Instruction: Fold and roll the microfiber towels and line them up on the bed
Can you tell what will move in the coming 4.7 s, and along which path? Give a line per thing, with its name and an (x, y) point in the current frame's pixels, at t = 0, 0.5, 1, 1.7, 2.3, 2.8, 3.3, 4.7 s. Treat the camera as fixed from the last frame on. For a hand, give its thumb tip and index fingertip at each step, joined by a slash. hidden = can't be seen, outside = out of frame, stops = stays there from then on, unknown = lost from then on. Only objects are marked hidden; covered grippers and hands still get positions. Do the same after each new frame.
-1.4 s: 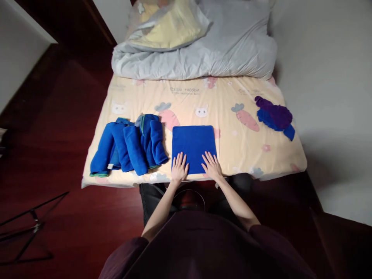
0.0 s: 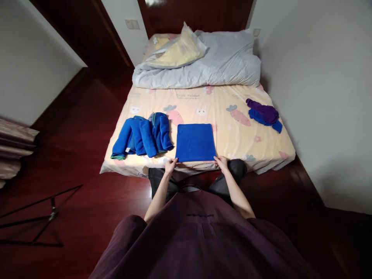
left hand: (178, 157)/(176, 162) (180, 156)/(178, 154) unknown
right hand: (213, 155)/(216, 159) (211, 156)/(212, 153) (213, 151)/(213, 150) (213, 152)/(213, 153) (214, 151)/(214, 152) (214, 151)/(214, 152) (216, 153)/(215, 153) (216, 156)/(213, 151)

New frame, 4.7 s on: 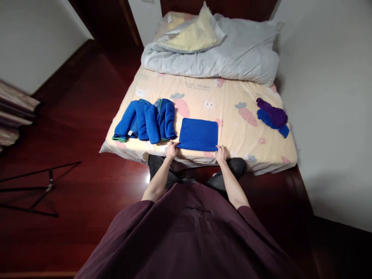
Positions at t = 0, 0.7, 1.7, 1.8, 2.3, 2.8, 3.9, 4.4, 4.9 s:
left hand: (177, 147)/(180, 143) (176, 143)/(177, 145) (178, 143)/(178, 146) (178, 144)/(177, 145) (179, 147)/(184, 141) (180, 148)/(182, 139) (178, 140)/(179, 140) (178, 139)/(179, 141) (180, 142)/(179, 142)

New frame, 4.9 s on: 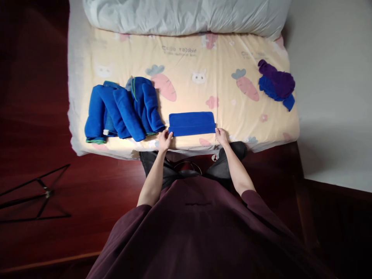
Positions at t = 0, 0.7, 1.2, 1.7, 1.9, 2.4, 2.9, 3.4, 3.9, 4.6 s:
blue microfiber towel: (192, 124) (192, 124) (192, 125) (193, 124) (192, 124) (193, 123) (194, 130) stops
left hand: (171, 132)/(170, 133) (171, 132)/(168, 132) (172, 134)/(169, 132) (176, 139)/(179, 129) (175, 139)/(179, 128) (172, 136)/(177, 126) (175, 139)/(176, 134) (173, 133)/(173, 136) (173, 131)/(173, 136) (184, 140)/(183, 131)
right hand: (215, 127)/(216, 134) (215, 127)/(216, 134) (215, 130)/(215, 130) (214, 135)/(209, 126) (214, 134)/(209, 125) (214, 130)/(209, 124) (216, 134)/(214, 131) (215, 131)/(216, 134) (215, 130)/(218, 136) (199, 132)/(196, 127)

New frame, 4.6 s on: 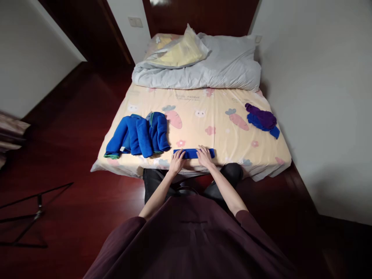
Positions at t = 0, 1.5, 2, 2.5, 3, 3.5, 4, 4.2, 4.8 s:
blue microfiber towel: (194, 153) (195, 151) (189, 135) (176, 134) (175, 133) (174, 131) (174, 131) (174, 130) (170, 128)
left hand: (184, 159)/(184, 152) (186, 145)/(184, 144) (188, 131)/(190, 126) (174, 128)/(172, 125) (173, 129)/(170, 122) (171, 127)/(168, 120) (172, 127)/(169, 122) (173, 128)/(162, 115) (175, 131)/(169, 121)
right hand: (198, 153)/(196, 148) (202, 155)/(201, 150) (185, 145)/(188, 140) (167, 138)/(171, 132) (167, 138)/(171, 131) (168, 136)/(173, 131) (169, 135)/(173, 131) (168, 136)/(174, 126) (180, 149)/(183, 141)

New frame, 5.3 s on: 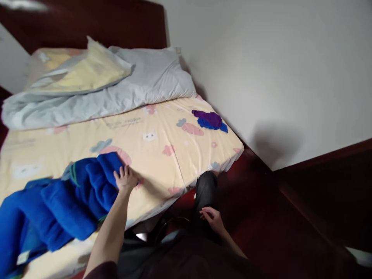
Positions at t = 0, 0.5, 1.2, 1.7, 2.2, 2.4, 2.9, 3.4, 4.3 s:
purple microfiber towel: (210, 118) (210, 118) (210, 118) (209, 116) (198, 176) (199, 174) (200, 186) (201, 193) (193, 210)
left hand: (139, 175)/(131, 166) (147, 179)/(140, 170) (173, 175)/(168, 165) (172, 173)/(169, 164) (173, 173)/(170, 166) (174, 175)/(172, 169) (193, 214)/(195, 207) (188, 212)/(190, 199) (182, 217)/(182, 214)

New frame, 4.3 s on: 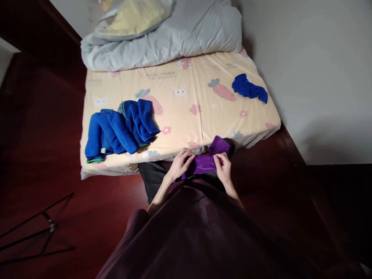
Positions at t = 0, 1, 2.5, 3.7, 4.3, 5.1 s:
purple microfiber towel: (205, 161) (212, 164) (196, 161) (219, 156) (231, 159) (220, 155)
left hand: (195, 158)/(195, 157) (210, 174)/(211, 173) (203, 169)/(206, 167) (160, 162)/(167, 160) (158, 162)/(161, 166) (137, 151)/(144, 151)
right hand: (215, 156)/(213, 157) (212, 158)/(211, 161) (201, 168)/(201, 168) (262, 156)/(256, 152) (289, 150)/(289, 149) (292, 143)/(287, 143)

